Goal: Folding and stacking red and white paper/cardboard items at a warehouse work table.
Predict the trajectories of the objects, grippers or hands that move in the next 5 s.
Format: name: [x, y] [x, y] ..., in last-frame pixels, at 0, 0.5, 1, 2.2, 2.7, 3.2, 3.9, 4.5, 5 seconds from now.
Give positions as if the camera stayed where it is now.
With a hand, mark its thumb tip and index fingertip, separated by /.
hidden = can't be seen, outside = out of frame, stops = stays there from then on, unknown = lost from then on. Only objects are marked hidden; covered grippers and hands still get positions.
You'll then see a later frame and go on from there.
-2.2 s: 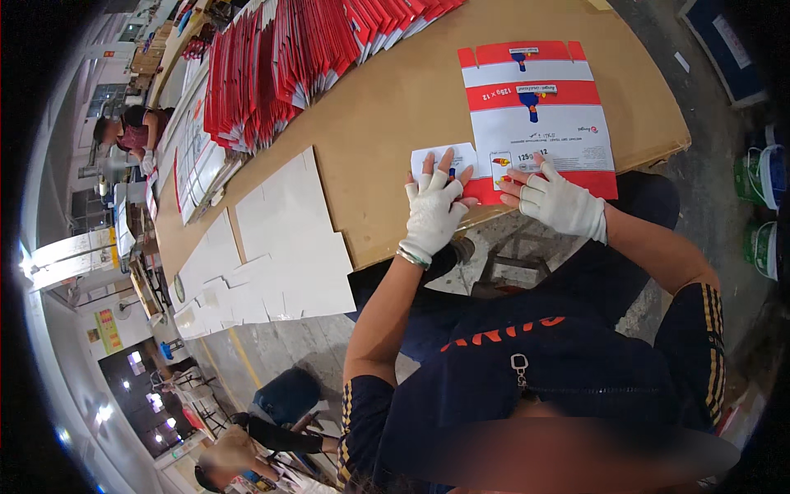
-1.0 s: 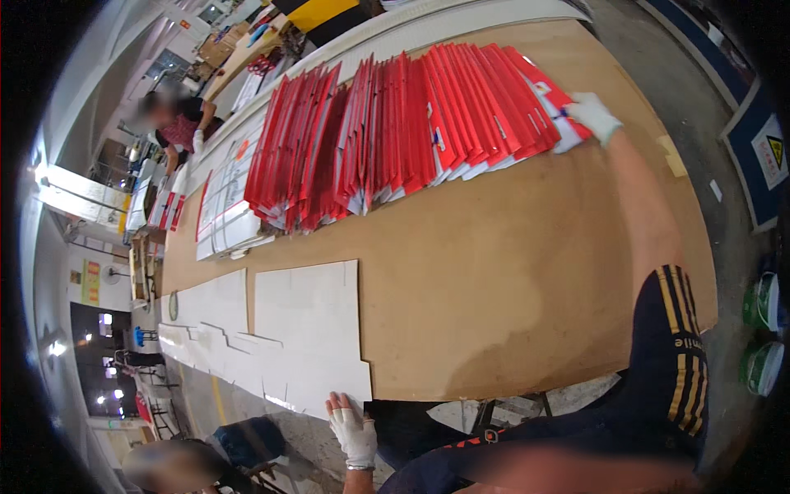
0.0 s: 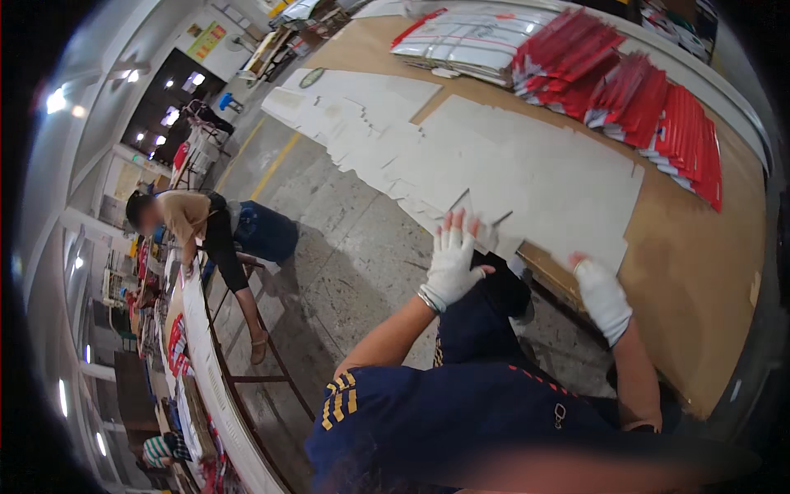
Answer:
red and white carton blank: [543, 198] [632, 285] [651, 294] [646, 283] [666, 299] [659, 290] [660, 291] [668, 298] [667, 297]
left hand: [488, 267]/[476, 218] [549, 277]/[577, 260] [601, 292]/[605, 285] [592, 366]/[625, 335] [563, 282]/[573, 274] [535, 293]/[573, 261] [570, 231]/[550, 207] [589, 296]/[618, 271] [590, 294]/[615, 274]
right hand: [583, 282]/[575, 261] [629, 389]/[627, 370] [646, 391]/[666, 384] [659, 348]/[673, 325] [666, 359]/[682, 331] [612, 351]/[621, 322] [607, 351]/[620, 322] [623, 337]/[623, 312] [614, 339]/[616, 315]

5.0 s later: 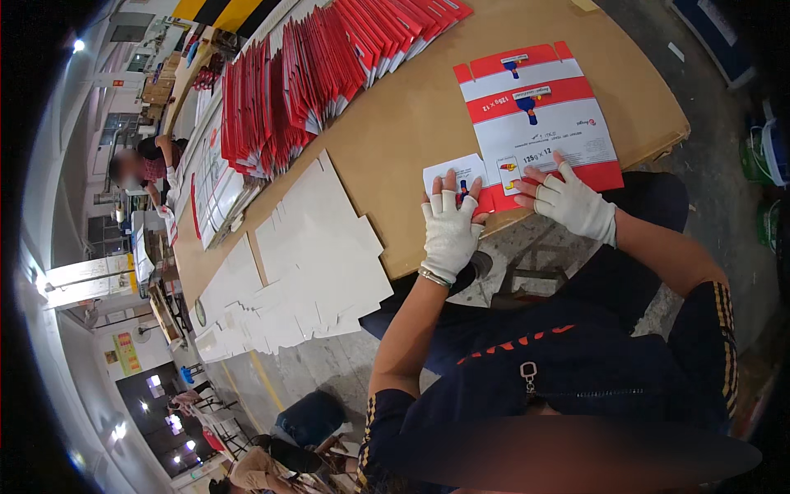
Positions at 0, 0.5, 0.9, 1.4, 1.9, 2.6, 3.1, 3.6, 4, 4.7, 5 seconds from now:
red and white carton blank: [531, 133] [532, 128] [552, 129] outside hidden hidden hidden hidden hidden hidden hidden
red and white carton blank: [315, 253] [315, 253] [315, 253] [314, 251] [312, 243] [484, 173] [492, 161] [549, 168] [502, 149] [518, 132] [497, 157]
left hand: [483, 216]/[476, 180] [484, 174]/[457, 137] [541, 241]/[512, 194] [404, 303]/[377, 281] [392, 299]/[381, 287] [451, 248]/[443, 243] [501, 216]/[492, 209] [553, 220]/[551, 173] [562, 241]/[546, 180] [457, 224]/[444, 208] [473, 253]/[444, 213]
right hand: [544, 212]/[520, 198] [546, 209]/[521, 196] [597, 218]/[592, 204] outside [435, 159]/[407, 129] [620, 167]/[612, 149] [593, 156]/[602, 121] [557, 224]/[551, 214] [583, 167]/[567, 138] [603, 161]/[577, 127] [552, 219]/[525, 189]

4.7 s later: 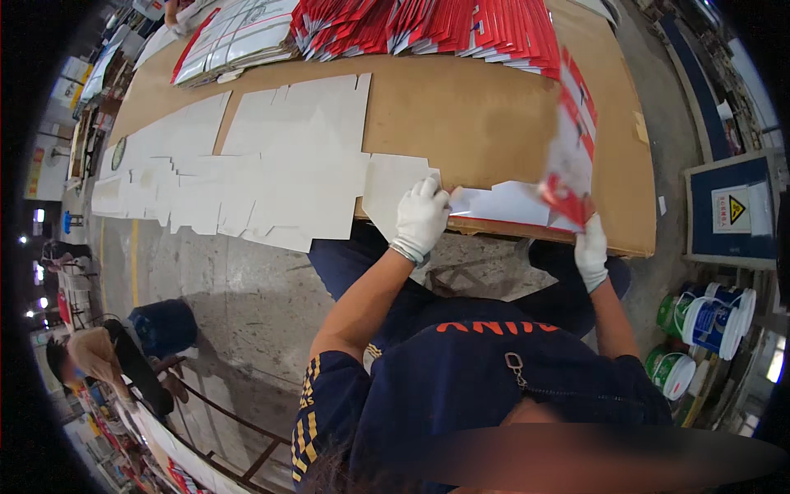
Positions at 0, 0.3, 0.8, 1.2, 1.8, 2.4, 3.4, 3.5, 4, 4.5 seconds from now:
red and white carton blank: [549, 173] [529, 179] [541, 180] [557, 181] [550, 179] [572, 184] hidden hidden hidden hidden
red and white carton blank: [294, 161] [294, 161] [294, 161] [294, 161] [294, 161] [294, 161] [318, 147] [360, 145] [486, 177] [508, 185]
left hand: [447, 207]/[445, 188] [452, 237]/[455, 190] [428, 199]/[389, 170] [459, 221]/[473, 186] [472, 229]/[480, 193] [504, 218]/[495, 185] [335, 235]/[335, 204] [390, 241]/[395, 215] [424, 249]/[433, 210] [449, 224]/[446, 213]
right hand: [579, 233]/[579, 198] [520, 249]/[517, 214] [518, 252]/[518, 217] [530, 240]/[515, 214] [516, 250]/[504, 227] [518, 289]/[519, 270] [524, 96]/[528, 66] [472, 179]/[460, 152] [572, 244]/[569, 234] [587, 257]/[581, 247]

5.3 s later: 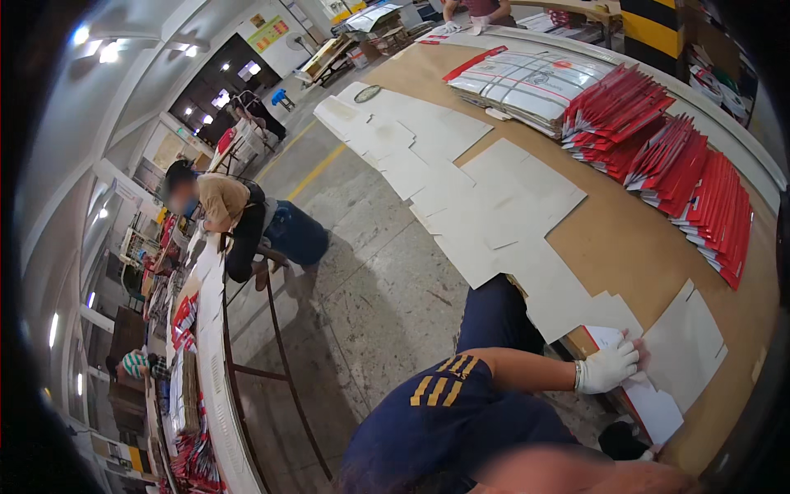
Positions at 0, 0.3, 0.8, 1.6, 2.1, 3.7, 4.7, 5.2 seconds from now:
red and white carton blank: [654, 358] [663, 391] [652, 332] [674, 358] [666, 352] [668, 357] [662, 356] [674, 375]
left hand: [623, 380]/[633, 365] [624, 422]/[648, 402] [582, 406]/[616, 378] [599, 332]/[593, 324] [548, 328]/[577, 309] [588, 357]/[617, 335] [603, 355]/[624, 313] [615, 393]/[627, 362]
right hand: [660, 445]/[672, 453] [632, 423]/[631, 414] [651, 402]/[665, 379] [652, 421]/[672, 407] [600, 401]/[622, 369] [606, 390]/[607, 367] [611, 394]/[612, 370] [597, 432]/[603, 424]

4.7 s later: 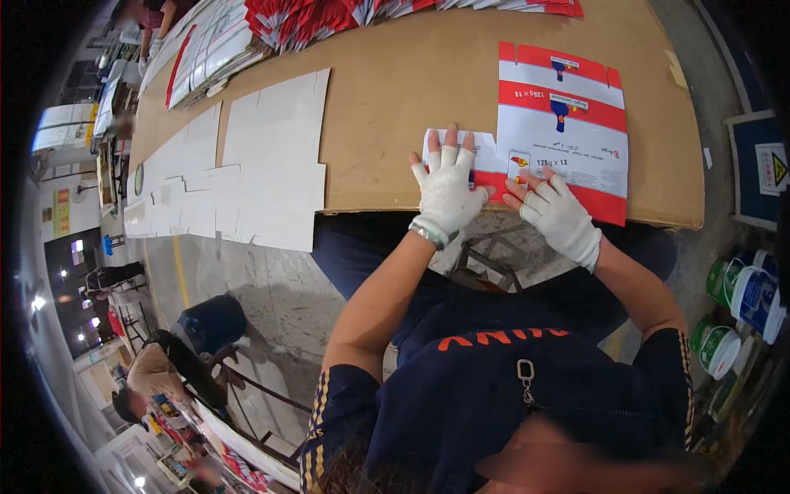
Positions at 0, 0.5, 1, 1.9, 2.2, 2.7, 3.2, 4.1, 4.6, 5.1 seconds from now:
red and white carton blank: [549, 142] [576, 152] [631, 52] hidden hidden hidden hidden hidden hidden hidden
red and white carton blank: [269, 167] [269, 167] [278, 149] [327, 177] [420, 172] [516, 177] [542, 148] [621, 182] [546, 139] [578, 136]
left hand: [488, 187]/[468, 134] [533, 213]/[517, 173] [344, 244]/[294, 210] [384, 254]/[386, 228] [394, 248]/[383, 202] [445, 192]/[443, 176] [484, 207]/[491, 188] [548, 236]/[557, 180] [445, 223]/[455, 193] [454, 189]/[452, 174]
right hand: [530, 215]/[508, 194] [554, 256]/[554, 240] [678, 91]/[675, 79] [439, 218]/[409, 200] [556, 205]/[548, 199] [608, 246]/[613, 220] [599, 233]/[637, 205] [612, 209]/[616, 201] [619, 193]/[611, 164] [614, 209]/[620, 170]

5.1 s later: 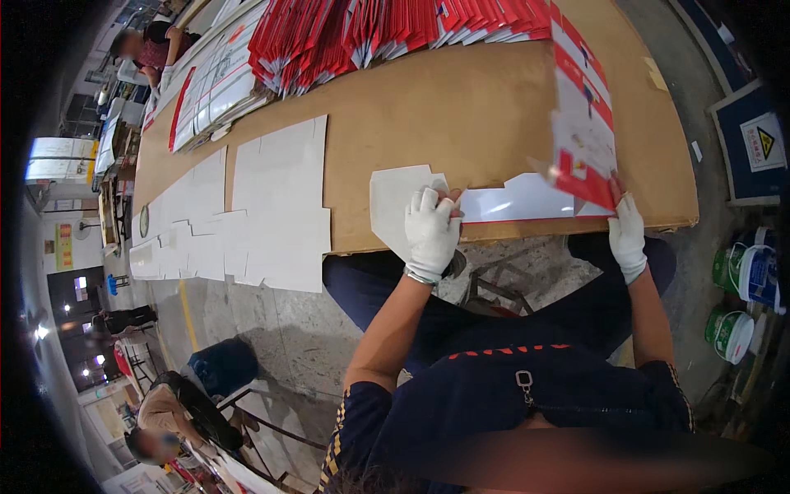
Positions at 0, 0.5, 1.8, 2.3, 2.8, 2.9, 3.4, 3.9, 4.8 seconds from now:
red and white carton blank: [568, 154] [536, 163] [545, 152] [543, 157] [542, 153] [542, 154] [544, 154] [572, 165] hidden
left hand: [456, 220]/[453, 205] [407, 264]/[407, 215] [477, 224]/[476, 181] [481, 225]/[475, 185] [484, 226]/[484, 181] [484, 226]/[483, 181] [492, 213]/[478, 167] [555, 245]/[543, 200] [314, 282]/[296, 270]
right hand: [611, 218]/[611, 180] [532, 248]/[517, 215] [527, 234]/[509, 214] [529, 240]/[513, 215] [522, 232]/[514, 191] [521, 231]/[514, 188] [524, 228]/[517, 185] [581, 253]/[580, 241] [578, 40]/[580, 32]

